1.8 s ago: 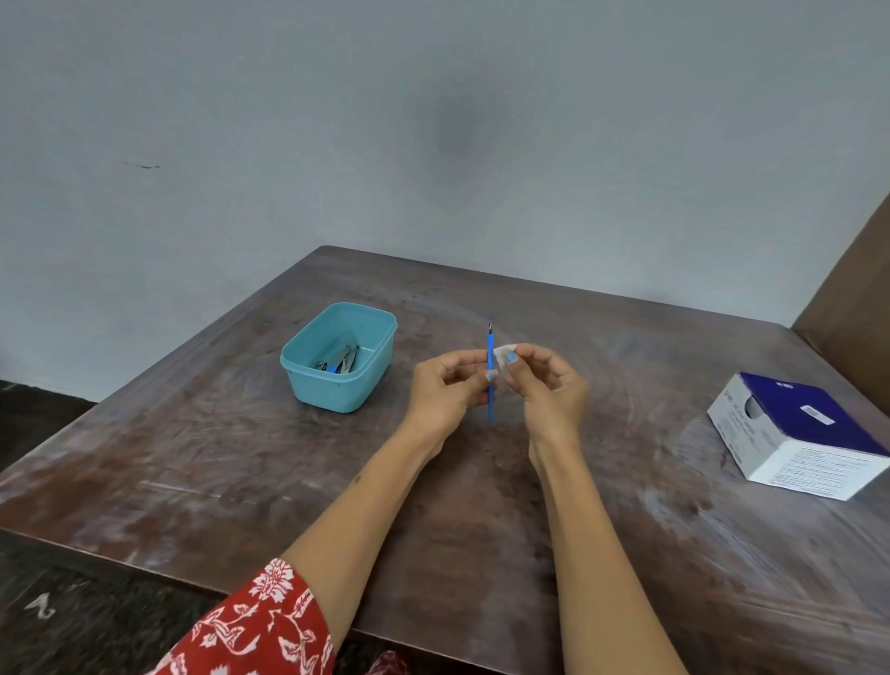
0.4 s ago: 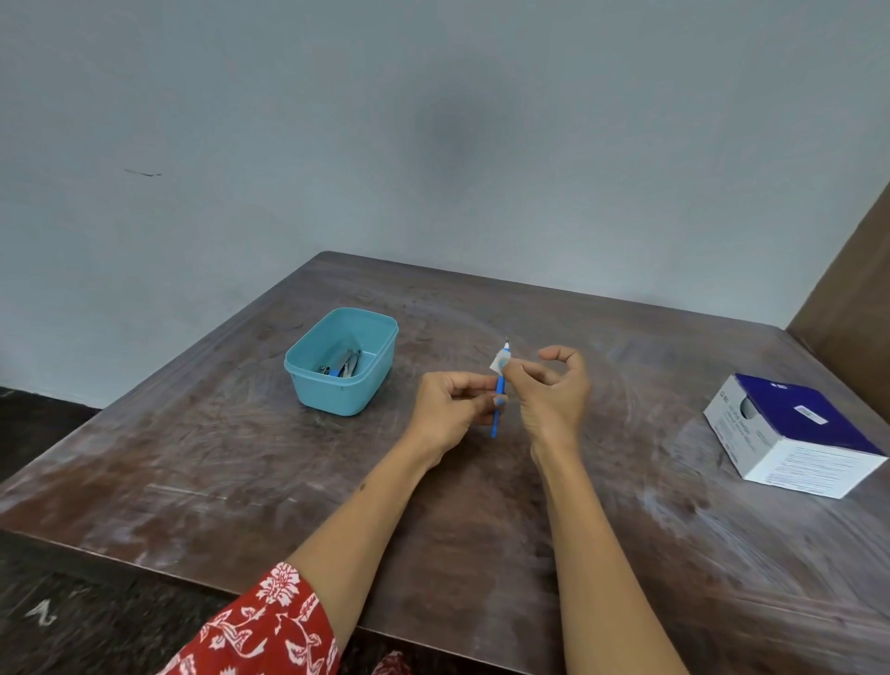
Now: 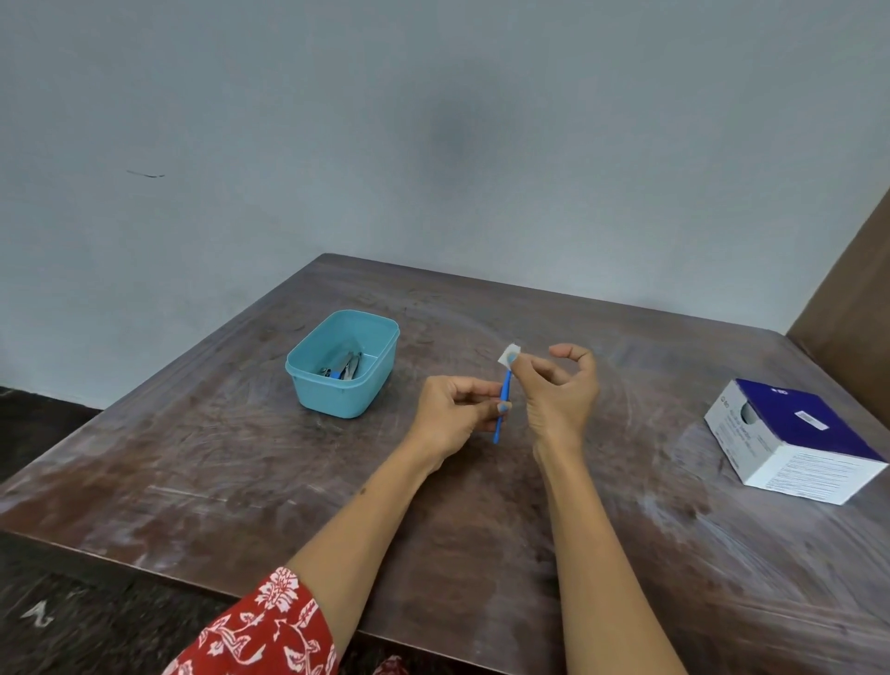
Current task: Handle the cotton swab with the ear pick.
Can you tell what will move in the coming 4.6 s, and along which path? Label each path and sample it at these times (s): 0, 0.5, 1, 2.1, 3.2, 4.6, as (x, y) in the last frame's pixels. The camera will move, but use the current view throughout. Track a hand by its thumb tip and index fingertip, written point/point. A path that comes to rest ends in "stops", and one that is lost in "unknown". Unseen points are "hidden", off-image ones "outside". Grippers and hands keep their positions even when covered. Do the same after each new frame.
blue ear pick: (505, 395) (507, 397) (498, 391) (498, 368) (474, 379) (479, 368)
small white cotton swab pad: (509, 356) (515, 351) (496, 370) (492, 375) (470, 407) (472, 398)
left hand: (503, 408)/(503, 390) (505, 411)/(505, 394) (496, 404)/(495, 386) (491, 404)/(490, 393) (477, 363)/(480, 363) (478, 372)/(484, 369)
right hand: (512, 353)/(553, 350) (517, 347)/(562, 349) (498, 367)/(539, 362) (494, 376)/(533, 371) (470, 411)/(507, 395) (468, 399)/(506, 386)

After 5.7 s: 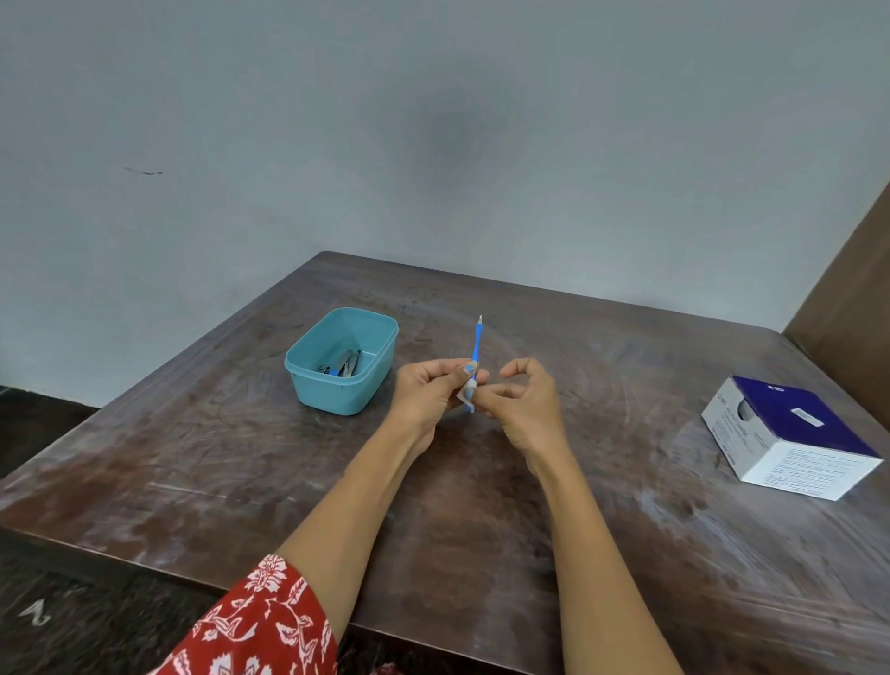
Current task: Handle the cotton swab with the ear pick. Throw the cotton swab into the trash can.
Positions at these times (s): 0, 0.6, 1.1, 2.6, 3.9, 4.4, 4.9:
blue ear pick: (474, 365) (474, 364) (468, 361) (359, 330) hidden hidden hidden
small white cotton swab pad: (467, 392) (464, 406) (492, 384) (521, 366) (542, 399) (562, 405) outside
left hand: (473, 367)/(479, 366) (472, 369)/(478, 365) (471, 365)/(476, 364) (343, 342)/(344, 351) (418, 381)/(395, 361) (469, 374)/(458, 343) outside
right hand: (467, 393)/(503, 378) (462, 405)/(496, 386) (495, 385)/(527, 373) (526, 366)/(557, 363) (549, 404)/(552, 390) (569, 409)/(571, 395) outside

